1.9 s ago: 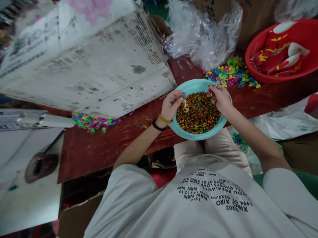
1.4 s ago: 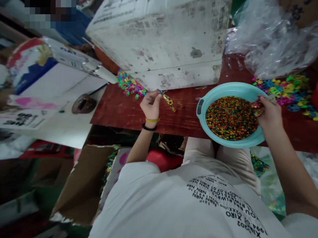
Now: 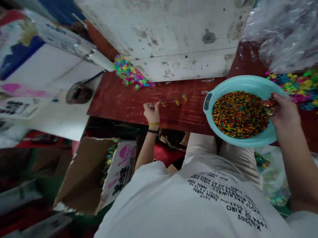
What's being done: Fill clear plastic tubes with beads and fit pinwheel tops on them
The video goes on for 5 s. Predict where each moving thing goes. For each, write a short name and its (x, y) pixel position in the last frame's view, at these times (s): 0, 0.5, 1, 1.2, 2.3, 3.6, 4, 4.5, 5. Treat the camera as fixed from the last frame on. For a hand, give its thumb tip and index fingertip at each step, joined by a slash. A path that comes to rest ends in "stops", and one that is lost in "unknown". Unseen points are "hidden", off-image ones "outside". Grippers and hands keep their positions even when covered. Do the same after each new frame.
clear bead tube: hidden hidden hidden hidden hidden (238, 123) (227, 104) (240, 108) (239, 98)
clear bead tube: (268, 104) (264, 105) (264, 104) (265, 104) (271, 101) (271, 97) (270, 96) (274, 97) (271, 97)
left hand: (156, 102)/(151, 104) (227, 107)/(226, 110) (242, 124)/(241, 125) (254, 120)/(253, 118) unknown
right hand: (270, 98)/(272, 95) (266, 94)/(269, 95) (263, 93)/(269, 95) (265, 94)/(270, 94) (279, 86)/(275, 89) (264, 97)/(267, 93) (263, 96)/(266, 93) (266, 95)/(269, 91) (263, 95)/(267, 93)

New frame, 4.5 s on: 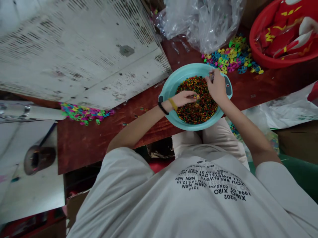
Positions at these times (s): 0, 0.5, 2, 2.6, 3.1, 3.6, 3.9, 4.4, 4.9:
clear bead tube: (195, 97) (185, 91) (137, 130) stops
clear bead tube: (212, 77) (210, 77) hidden (196, 91) (194, 85) (201, 92) (205, 96) (206, 109) (193, 100)
clear bead tube: hidden hidden hidden (206, 98) hidden hidden hidden (220, 66) (208, 78)
left hand: (198, 101)/(199, 100) (185, 93)/(186, 83) (141, 130)/(127, 131) (190, 91)/(193, 86) (190, 93)/(190, 91) unknown

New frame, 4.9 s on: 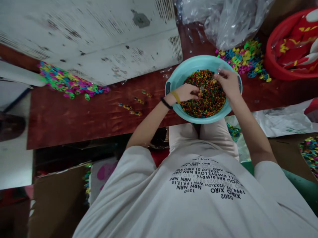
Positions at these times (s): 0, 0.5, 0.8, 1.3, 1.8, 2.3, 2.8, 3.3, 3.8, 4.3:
clear bead tube: (200, 92) (194, 83) (190, 76) (184, 72) (184, 72) (180, 73) (178, 65) (179, 73) stops
clear bead tube: (220, 71) (211, 74) (206, 75) (199, 78) (199, 80) (199, 83) (197, 88) (195, 94) (193, 100) (202, 81)
left hand: (200, 96)/(200, 94) (194, 89)/(197, 86) (189, 81)/(194, 76) (186, 74)/(188, 71) (185, 74)/(189, 71) (183, 73)/(186, 68) (179, 71)/(179, 70) (182, 74)/(184, 74) (181, 76)/(183, 75) (181, 77)/(184, 74)
right hand: (215, 67)/(214, 66) (212, 85)/(212, 89) (199, 105)/(198, 106) (196, 80)/(197, 81) (205, 105)/(203, 106) (197, 84)/(198, 84) (193, 92)/(191, 99) (203, 89)/(204, 94) (195, 106)/(194, 106) (202, 84)/(199, 77)

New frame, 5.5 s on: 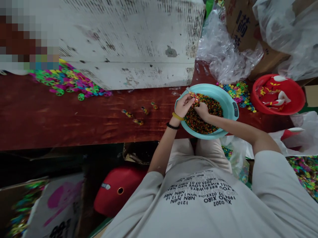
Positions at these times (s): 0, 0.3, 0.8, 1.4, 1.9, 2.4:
clear bead tube: (193, 95) (191, 93) (191, 94) (192, 95) (158, 131) (147, 156)
clear bead tube: (203, 103) (201, 103) (201, 99) (206, 98) (163, 106) (143, 104)
left hand: (195, 99)/(195, 95) (193, 97)/(194, 94) (193, 98)/(193, 94) (192, 98)/(193, 92) (161, 136)/(160, 129) (145, 159)/(148, 152)
right hand: (194, 108)/(194, 108) (198, 107)/(199, 106) (201, 102)/(200, 94) (207, 96)/(208, 86) (162, 107)/(158, 100) (144, 100)/(139, 101)

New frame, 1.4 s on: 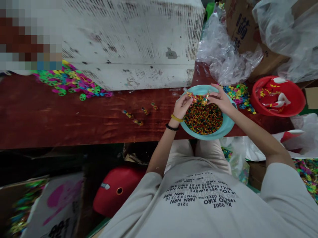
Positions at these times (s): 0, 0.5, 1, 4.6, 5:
teal basin of beads: (206, 112) (206, 112) (206, 112) (195, 106) (196, 106)
clear bead tube: (191, 96) (158, 132) (146, 156) hidden hidden
clear bead tube: (205, 99) (163, 106) (144, 105) hidden hidden
left hand: (192, 99)/(193, 94) (160, 136)/(159, 130) (145, 159)/(148, 152) unknown
right hand: (207, 97)/(208, 87) (162, 108)/(158, 101) (144, 101)/(140, 101) (239, 107)/(234, 100) (239, 108)/(236, 100)

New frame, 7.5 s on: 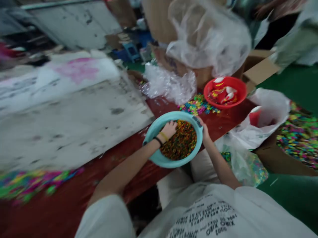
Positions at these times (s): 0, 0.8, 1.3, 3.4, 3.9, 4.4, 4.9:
teal basin of beads: (174, 139) (168, 138) (168, 135) (168, 138) (168, 141) (170, 144) (172, 142)
left hand: (174, 130)/(176, 132) (180, 130)/(182, 129) (180, 135)/(184, 136) unknown

